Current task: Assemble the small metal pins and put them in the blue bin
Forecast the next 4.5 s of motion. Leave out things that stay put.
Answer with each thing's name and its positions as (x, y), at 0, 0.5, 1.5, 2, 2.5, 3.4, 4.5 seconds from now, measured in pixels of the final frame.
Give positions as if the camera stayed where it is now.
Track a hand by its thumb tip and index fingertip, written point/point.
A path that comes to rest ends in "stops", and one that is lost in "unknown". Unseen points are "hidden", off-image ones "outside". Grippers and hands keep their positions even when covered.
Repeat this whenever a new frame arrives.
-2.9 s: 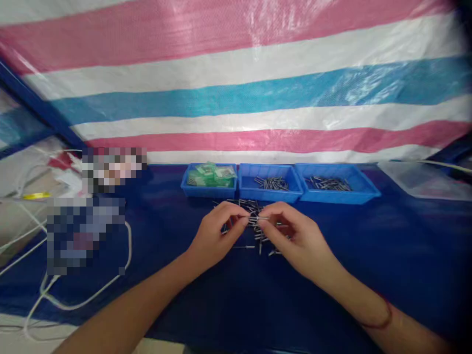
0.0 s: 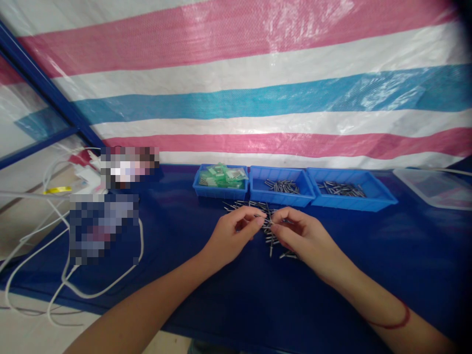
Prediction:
left hand: (264, 222)/(267, 220) (266, 224)/(267, 225) (253, 239)/(254, 236) (248, 233)/(243, 232) (241, 229)/(244, 224) (252, 219)/(257, 218) (267, 229)/(264, 231)
right hand: (267, 225)/(273, 228) (272, 221)/(279, 236) (306, 194)/(303, 197) (299, 196)/(294, 203) (281, 210)/(279, 219) (266, 227)/(262, 219) (270, 229)/(261, 224)

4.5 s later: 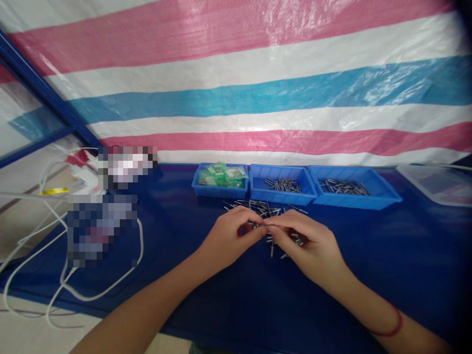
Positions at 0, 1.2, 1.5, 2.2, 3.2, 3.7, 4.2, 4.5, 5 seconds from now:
small metal pin: hidden hidden hidden hidden hidden hidden (271, 239) (270, 230) (264, 223)
left hand: (267, 230)/(264, 232) (259, 238)/(259, 235) (260, 229)/(263, 229) (264, 224)/(267, 222) (265, 226)/(263, 221) (276, 258)/(283, 240) (266, 242)/(272, 243) (262, 235)/(271, 232) (269, 231)/(268, 218)
right hand: (271, 230)/(261, 224) (319, 189)/(314, 187) (290, 201)/(281, 200) (276, 221)/(276, 215) (266, 229)/(263, 225) (345, 176)/(335, 177) (296, 200)/(290, 201) (279, 211)/(276, 213) (268, 224)/(265, 224)

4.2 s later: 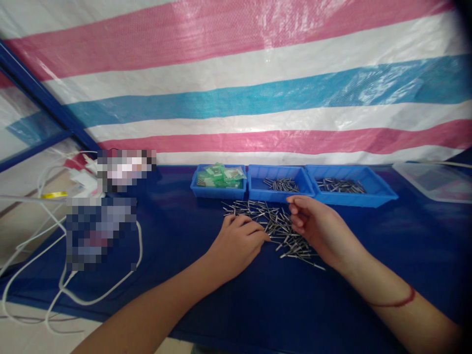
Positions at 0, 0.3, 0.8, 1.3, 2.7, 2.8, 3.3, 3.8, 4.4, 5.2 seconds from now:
small metal pin: (270, 239) (269, 230) (263, 223) (262, 227) hidden hidden hidden hidden hidden hidden
left hand: (265, 242)/(271, 243) (261, 235)/(270, 232) (268, 231)/(267, 218) (271, 232)/(269, 233) (262, 239)/(260, 239) (262, 238)/(259, 238) (260, 230)/(259, 230) (260, 223)/(262, 227) (267, 228)/(260, 226) (266, 253)/(267, 243)
right hand: (294, 200)/(288, 201) (278, 211)/(274, 213) (266, 224)/(263, 224) (268, 228)/(263, 227) (305, 190)/(296, 198) (294, 196)/(287, 204) (269, 226)/(265, 222) (268, 226)/(268, 223) (273, 226)/(260, 219) (340, 175)/(328, 185)

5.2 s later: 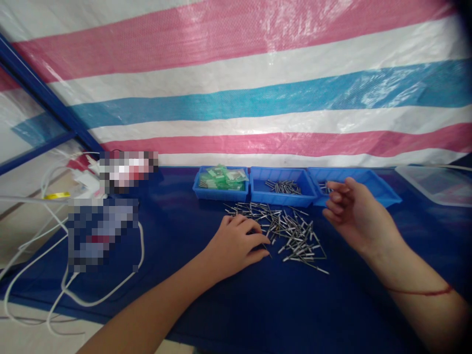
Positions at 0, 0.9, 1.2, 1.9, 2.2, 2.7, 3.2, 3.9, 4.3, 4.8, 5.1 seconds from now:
small metal pin: hidden (270, 229) (272, 227) (261, 224) (319, 176) hidden hidden hidden hidden hidden hidden
left hand: (270, 255)/(270, 245) (268, 229)/(269, 232) (274, 234)/(274, 234) (268, 229)/(264, 227) (267, 233)/(267, 219) (263, 243)/(264, 243) (264, 241)/(267, 235) (264, 235)/(262, 232) (265, 233)/(266, 232) (267, 227)/(263, 221) (267, 227)/(266, 225)
right hand: (344, 178)/(331, 187) (273, 234)/(272, 229) (275, 230)/(273, 228) (272, 235)/(264, 234) (315, 190)/(310, 190) (325, 188)/(318, 191) (308, 194)/(301, 203) (269, 233)/(267, 234) (268, 231)/(266, 234) (268, 228)/(268, 238) (267, 230)/(267, 244)

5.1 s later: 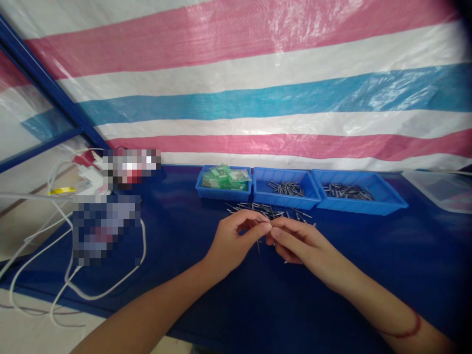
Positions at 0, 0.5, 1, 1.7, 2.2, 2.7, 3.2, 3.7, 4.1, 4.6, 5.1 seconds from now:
small metal pin: (269, 225) (272, 223) (278, 227) (306, 191) hidden hidden hidden hidden hidden hidden hidden
small metal pin: hidden hidden hidden hidden hidden hidden hidden (264, 230) (267, 225) (270, 226) (276, 219)
left hand: (270, 227)/(268, 225) (269, 226)/(273, 222) (272, 230)/(274, 229) (269, 228)/(268, 219) (267, 244)/(265, 238) (262, 251)/(256, 244) (256, 240)/(254, 241) (263, 230)/(262, 234) (268, 226)/(264, 227) (268, 224)/(266, 226) (266, 220)/(266, 219)
right hand: (270, 230)/(269, 245) (272, 230)/(271, 230) (280, 232)/(283, 233) (316, 198)/(314, 201) (361, 186)/(366, 189) (289, 217)/(292, 220) (276, 228)/(277, 234) (267, 236)/(262, 241) (270, 231)/(265, 233) (271, 235)/(264, 231) (282, 224)/(280, 224)

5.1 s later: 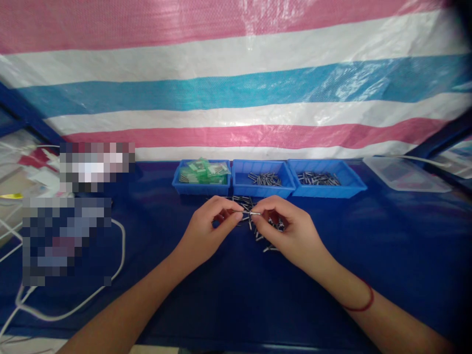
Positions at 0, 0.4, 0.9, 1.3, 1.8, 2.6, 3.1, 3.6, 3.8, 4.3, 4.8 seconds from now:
small metal pin: (251, 212) (260, 200) hidden hidden hidden hidden hidden hidden hidden hidden hidden
small metal pin: hidden hidden hidden hidden (248, 220) (244, 220) (293, 174) hidden hidden hidden hidden
left hand: (241, 215)/(242, 213) (243, 217)/(241, 201) (240, 234)/(240, 230) (241, 225)/(240, 226) (249, 222)/(246, 221) (248, 224)/(245, 222) (246, 230)/(247, 215) (243, 236)/(245, 232) (238, 228)/(243, 227) (242, 224)/(251, 208) (243, 218)/(241, 215)
right hand: (257, 216)/(254, 217) (272, 203)/(272, 213) (314, 173)/(310, 174) (259, 213)/(254, 215) (252, 222)/(247, 222) (257, 224)/(247, 219) (303, 177)/(297, 183) (311, 179)/(312, 185) (292, 186)/(294, 193) (249, 224)/(242, 227) (246, 221)/(243, 230)

